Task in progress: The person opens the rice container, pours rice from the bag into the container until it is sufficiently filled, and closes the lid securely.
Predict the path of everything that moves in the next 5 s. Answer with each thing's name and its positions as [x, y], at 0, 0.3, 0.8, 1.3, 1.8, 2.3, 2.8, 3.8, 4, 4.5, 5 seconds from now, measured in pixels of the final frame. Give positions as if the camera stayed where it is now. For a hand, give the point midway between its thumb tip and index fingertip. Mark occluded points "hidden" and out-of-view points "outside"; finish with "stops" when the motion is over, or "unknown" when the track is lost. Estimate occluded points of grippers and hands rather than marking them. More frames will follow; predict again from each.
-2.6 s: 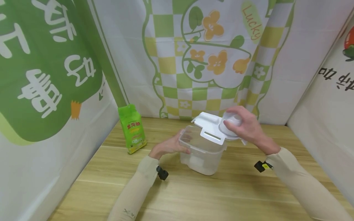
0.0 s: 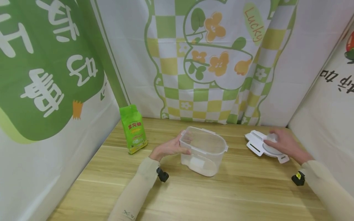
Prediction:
left hand: [187, 141] [187, 142] [186, 142] [186, 140] [180, 141] [170, 141] [157, 141] [118, 140] [118, 132] [121, 129] [130, 132]
right hand: [260, 136] [260, 139] [259, 139] [247, 137] [231, 143] [220, 149] [214, 153] [211, 152] [211, 152] [209, 149] [208, 149]

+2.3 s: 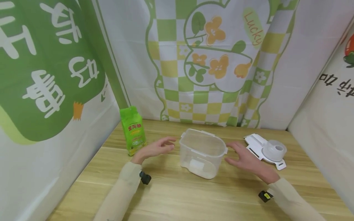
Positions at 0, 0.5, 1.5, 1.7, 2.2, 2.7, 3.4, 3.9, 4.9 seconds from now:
green rice bag: [133, 130] [133, 130] [133, 130] [133, 130] [133, 130] [133, 130] [133, 130] [135, 128] [137, 117]
left hand: [170, 143] [157, 143] [118, 141] [118, 134] [121, 130] [130, 133] [135, 139] [136, 137] [136, 120]
right hand: [219, 151] [213, 155] [211, 154] [211, 154] [208, 152] [208, 152] [206, 150] [206, 149] [207, 147]

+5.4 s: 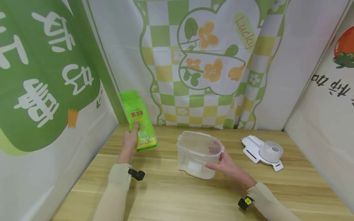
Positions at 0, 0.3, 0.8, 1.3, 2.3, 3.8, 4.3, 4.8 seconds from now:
green rice bag: [139, 120] [147, 122] [156, 123] [165, 125] [177, 130] [180, 131] stops
left hand: [136, 124] [142, 126] [149, 127] [154, 126] [168, 130] [170, 132] stops

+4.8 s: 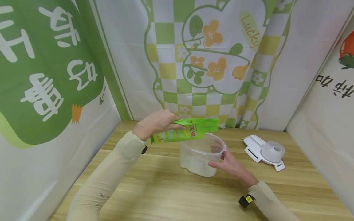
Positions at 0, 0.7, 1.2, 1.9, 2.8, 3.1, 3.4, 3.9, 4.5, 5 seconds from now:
green rice bag: [185, 130] [186, 131] [187, 131] [188, 131] [188, 130] [188, 130] [189, 129] [190, 130] stops
left hand: [174, 130] [174, 130] [175, 131] [177, 131] [178, 130] [178, 130] [179, 129] [179, 130] [181, 130] [182, 130]

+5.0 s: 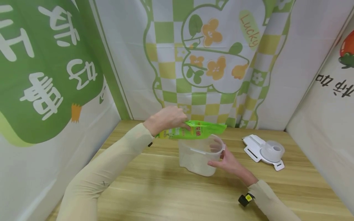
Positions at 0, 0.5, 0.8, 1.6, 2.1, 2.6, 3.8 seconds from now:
left hand: [181, 129] [181, 128] [181, 128] [181, 128] [182, 128] [183, 127] [185, 123]

